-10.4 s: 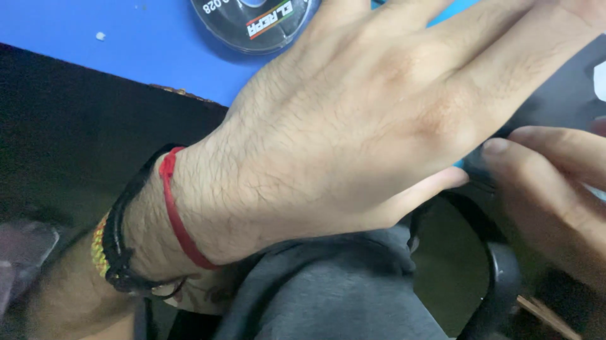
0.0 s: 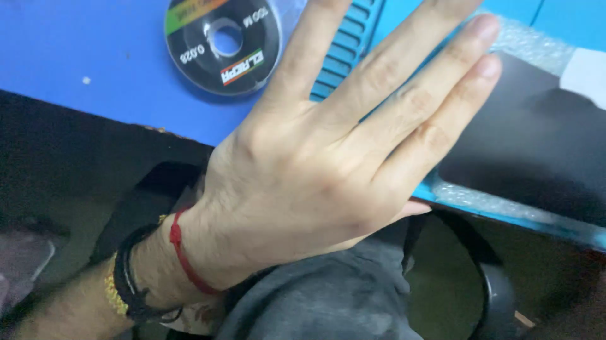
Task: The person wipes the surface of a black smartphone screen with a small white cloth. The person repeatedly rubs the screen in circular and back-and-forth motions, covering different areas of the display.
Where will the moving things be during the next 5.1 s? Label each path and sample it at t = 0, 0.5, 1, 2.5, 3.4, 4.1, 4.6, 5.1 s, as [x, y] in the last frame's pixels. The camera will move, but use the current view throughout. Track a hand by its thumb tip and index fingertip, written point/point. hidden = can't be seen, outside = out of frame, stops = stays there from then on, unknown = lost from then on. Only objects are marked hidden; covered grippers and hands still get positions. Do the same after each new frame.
small white cloth: [587, 76] [587, 76] [587, 76] [494, 185] [512, 183] [517, 131] [538, 166] [601, 138]
left hand: [425, 180]/[444, 142] [505, 267]/[482, 205] [576, 275]/outside [483, 237]/[601, 47] [509, 227]/[601, 42] [495, 228]/[588, 44] [471, 229]/outside [473, 229]/[588, 53]

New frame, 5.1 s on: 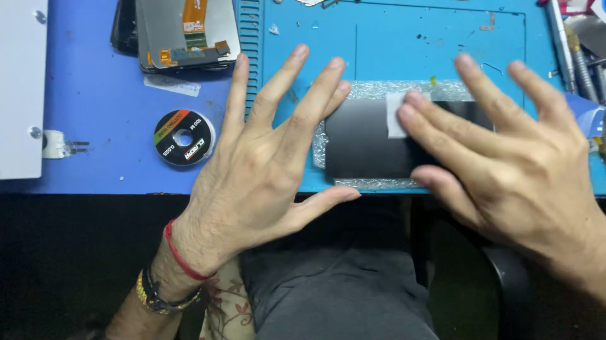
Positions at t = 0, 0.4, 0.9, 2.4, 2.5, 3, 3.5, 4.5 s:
small white cloth: [405, 114] [419, 144] [482, 122] [477, 115] [461, 132] [487, 137] [490, 141] [494, 147]
left hand: [364, 192]/[344, 81] [362, 190]/[339, 73] [357, 175]/[331, 65] [363, 184]/[340, 69] [365, 182]/[338, 68] [365, 185]/[342, 71] [365, 188]/[346, 70] [364, 189]/[349, 72]
right hand: [414, 168]/[402, 110] [432, 224]/[416, 142] [484, 198]/[477, 119] [465, 180]/[470, 110] [458, 199]/[457, 129] [471, 196]/[481, 133] [471, 195]/[484, 137] [473, 194]/[485, 143]

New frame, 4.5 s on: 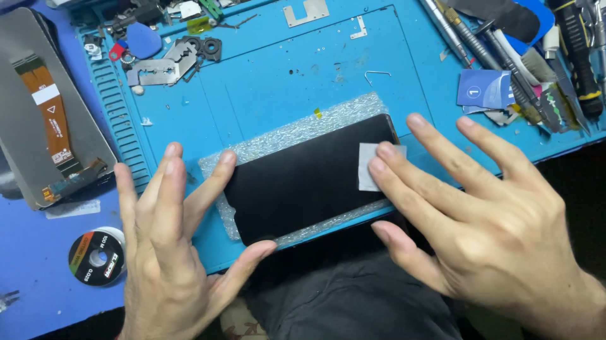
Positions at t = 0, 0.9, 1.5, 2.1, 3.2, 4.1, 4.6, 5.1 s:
small white cloth: [380, 167] [261, 220] [337, 170] [335, 154] [248, 231] [215, 221] [215, 206] [229, 174]
left hand: [277, 242]/[178, 167] [283, 287]/[174, 173] [289, 268]/[171, 170] [286, 251]/[174, 170] [280, 246]/[179, 169] [271, 245]/[177, 175] [263, 272]/[169, 173] [277, 252]/[179, 172]
right hand: [374, 222]/[371, 164] [268, 292]/[255, 220] [361, 251]/[337, 161] [339, 226]/[331, 145] [267, 328]/[244, 231] [222, 323]/[208, 218] [223, 298]/[208, 202] [256, 244]/[226, 170]

